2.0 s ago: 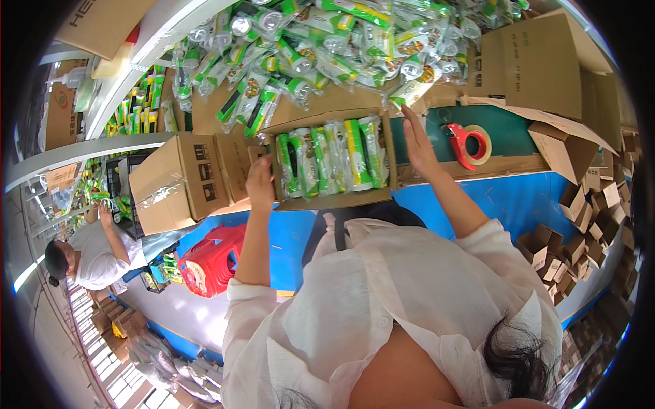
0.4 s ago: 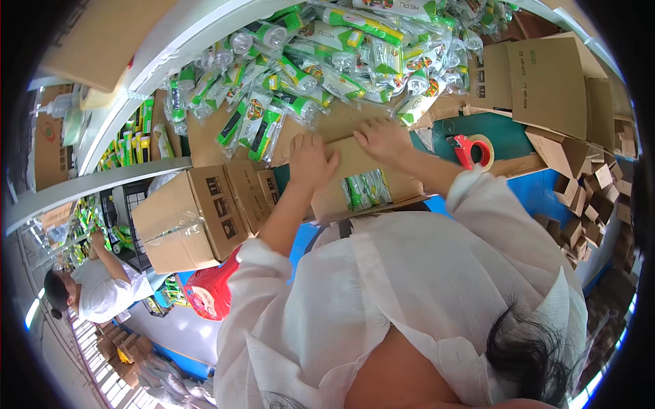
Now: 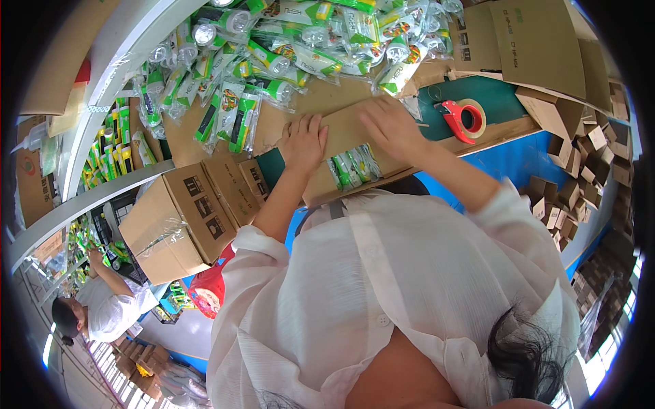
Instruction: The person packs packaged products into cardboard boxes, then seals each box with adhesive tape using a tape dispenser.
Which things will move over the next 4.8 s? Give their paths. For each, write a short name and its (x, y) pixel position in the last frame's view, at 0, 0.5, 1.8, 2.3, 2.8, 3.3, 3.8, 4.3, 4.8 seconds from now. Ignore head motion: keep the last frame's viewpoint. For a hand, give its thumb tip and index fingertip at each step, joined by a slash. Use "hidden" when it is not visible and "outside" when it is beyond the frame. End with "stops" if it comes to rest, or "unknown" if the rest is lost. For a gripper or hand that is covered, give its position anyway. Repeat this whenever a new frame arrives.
red tape dispenser: (463, 120) (463, 120) (462, 112) (378, 137) (365, 142) (358, 150) (352, 150) (388, 137) (378, 141)
left hand: (325, 129)/(317, 115) (330, 130)/(319, 116) (338, 131)/(316, 117) (337, 131)/(319, 116) (321, 148)/(330, 146) (326, 155)/(331, 154) (314, 161)/(310, 158) (294, 168)/(292, 167) (286, 166)/(285, 170)
right hand: (361, 125)/(362, 116) (351, 143)/(360, 141) (455, 131)/(464, 117) (387, 153)/(382, 139) (375, 155)/(368, 140) (363, 162)/(370, 149) (357, 165)/(363, 145) (396, 146)/(399, 132) (386, 153)/(390, 138)

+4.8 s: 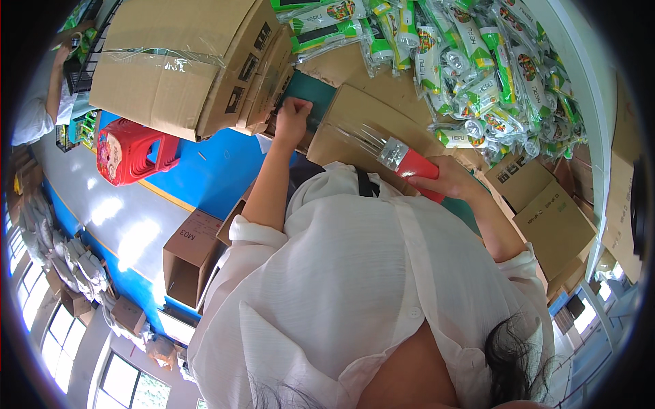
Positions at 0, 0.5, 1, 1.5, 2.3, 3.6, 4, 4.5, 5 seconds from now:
cardboard box filled with products: (368, 135) (372, 139) (385, 148) (392, 149) (404, 155) (389, 156) hidden hidden hidden
red tape dispenser: (411, 167) (409, 168) (398, 166) (470, 210) (447, 192) (514, 368) (514, 368) hidden hidden
open HEPU cardboard box: hidden hidden hidden hidden hidden hidden (411, 134) (390, 164) (392, 166)
green and white packaged product: hidden hidden hidden hidden hidden (607, 193) (607, 193) (534, 80) (525, 212)
left hand: (309, 103)/(302, 105) (313, 106)/(313, 101) (381, 111)/(388, 103) (370, 112)/(383, 109) (383, 122)/(385, 104) (323, 91)/(321, 65) (254, 116)/(298, 82) (306, 155)/(309, 116) (317, 152)/(323, 113)
right hand: (412, 182)/(417, 172) (409, 181)/(416, 172) (399, 182)/(408, 169) (468, 219)/(474, 217) (428, 197)/(436, 200) unknown

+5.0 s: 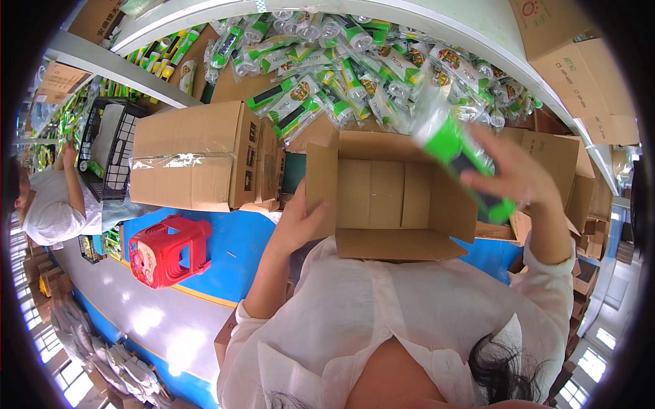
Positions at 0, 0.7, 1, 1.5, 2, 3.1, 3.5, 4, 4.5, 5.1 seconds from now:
green and white packaged product: (463, 158) (349, 193) (354, 188) (350, 177) (349, 178) (346, 179) stops
green and white packaged product: (397, 63) (397, 63) (397, 63) (406, 58) (469, 149) (368, 173) (369, 186) (370, 187) (369, 196) (369, 196)
green and white packaged product: hidden hidden hidden hidden hidden hidden (402, 87) (401, 88) (418, 89) (433, 173)
left hand: (322, 203)/(316, 173) (329, 211)/(325, 177) (329, 209)/(322, 172) (353, 218)/(346, 211) (352, 212)/(350, 209) (369, 216)/(376, 207) (360, 219)/(371, 214) (373, 201)/(354, 191) (364, 207)/(350, 193) (358, 192)/(359, 172)
right hand: (458, 175)/(453, 124) (339, 205)/(353, 195) (356, 192)/(376, 195) (416, 73)/(422, 56) (517, 160)/(526, 117) (365, 166)/(383, 184) (396, 87)/(394, 79) (403, 79)/(409, 86) (421, 82)/(417, 88) (472, 214)/(441, 175)

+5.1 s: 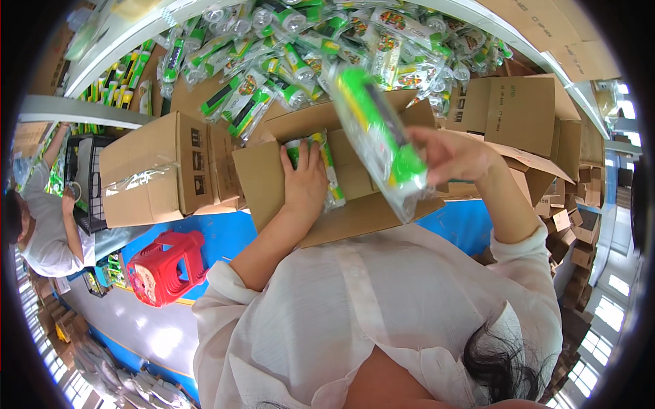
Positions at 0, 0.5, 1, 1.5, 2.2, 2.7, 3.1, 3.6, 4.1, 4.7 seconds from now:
green and white packaged product: (379, 138) (343, 166) (360, 164) (351, 176) (347, 168) (346, 156) stops
green and white packaged product: (404, 26) (404, 26) (404, 26) (404, 26) (404, 26) (394, 27) (435, 62) (400, 159) (401, 151) (368, 165)
left hand: (317, 175)/(315, 154) (324, 180)/(317, 148) (316, 175)/(314, 157) (318, 179)/(315, 156) (329, 176)/(327, 151) (356, 203)/(360, 186) (350, 209)/(355, 191) (351, 205)/(357, 189) (350, 207)/(358, 188) (347, 207)/(354, 179)
right hand: (430, 174)/(391, 139) (348, 191)/(354, 162) (360, 179)/(358, 166) (355, 171)/(344, 156) (348, 160)/(357, 155) (399, 34)/(398, 18) (440, 73)/(432, 56) (410, 169)/(402, 160) (400, 168)/(389, 166) (373, 160)/(379, 148)

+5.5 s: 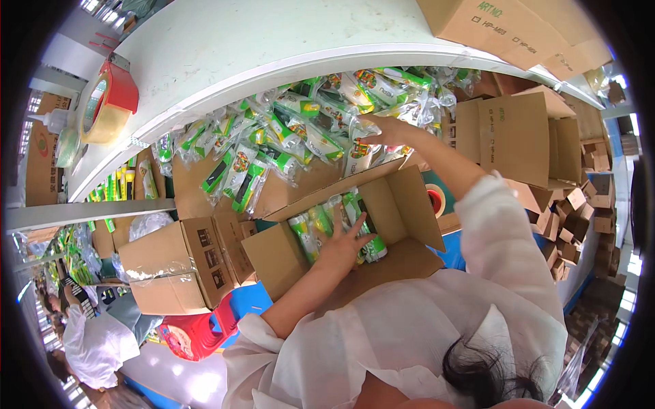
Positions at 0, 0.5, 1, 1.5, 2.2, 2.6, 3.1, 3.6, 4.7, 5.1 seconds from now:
green and white packaged product: (362, 145) (380, 119) (376, 222) (381, 216) (376, 217) (380, 214) (377, 216) (376, 213) (376, 198) (375, 208)
green and white packaged product: hidden hidden (380, 121) (380, 121) (380, 121) (380, 121) (380, 121) (393, 121) (391, 202) (391, 206)
left hand: (351, 269)/(374, 237) (350, 267)/(371, 235) (354, 266)/(365, 233) (348, 268)/(347, 224) (320, 258)/(289, 233) (321, 258)/(297, 237) (345, 265)/(338, 258) (391, 235)/(389, 224) (381, 227)/(382, 222) (374, 240)/(370, 230)
right hand: (365, 142)/(366, 126) (398, 128)/(406, 76) (370, 208)/(391, 177) (370, 218)/(379, 216) (378, 227)/(382, 206) (375, 220)/(384, 216) (389, 117)/(388, 106) (407, 139)/(412, 123) (400, 233)/(399, 182) (404, 235)/(400, 187)

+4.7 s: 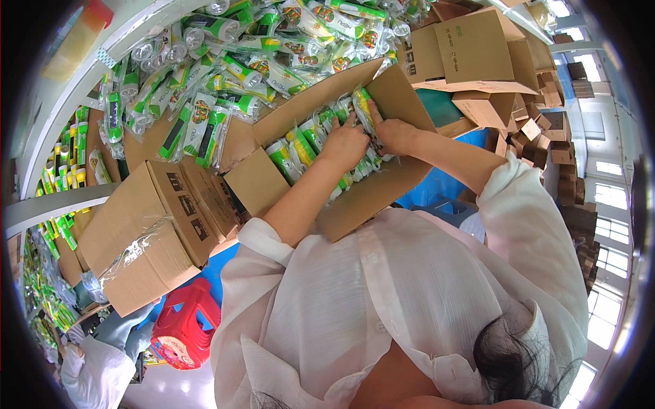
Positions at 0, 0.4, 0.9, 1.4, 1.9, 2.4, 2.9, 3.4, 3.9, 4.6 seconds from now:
green and white packaged product: (350, 123) (353, 129) (357, 136) (357, 128) stops
green and white packaged product: hidden hidden (370, 14) (380, 19) (358, 143) (335, 156) (322, 149) (296, 178) stops
green and white packaged product: hidden hidden hidden hidden hidden hidden (261, 45) (261, 45) (253, 42) (355, 71)
left hand: (362, 149)/(361, 145) (360, 159)/(354, 150) (336, 189)/(313, 170) (375, 161)/(375, 130) (285, 181)/(267, 162) (309, 194)/(290, 161) (336, 185)/(307, 178) (312, 189)/(272, 174) stops
right hand: (382, 153)/(372, 102) (386, 153)/(372, 108) (367, 23)/(366, 10) (392, 39)/(391, 33) (380, 138)/(366, 141) (351, 173)/(342, 151) (320, 144)/(317, 143) (289, 188)/(306, 166) (263, 65)/(278, 53) (386, 85)/(357, 81)

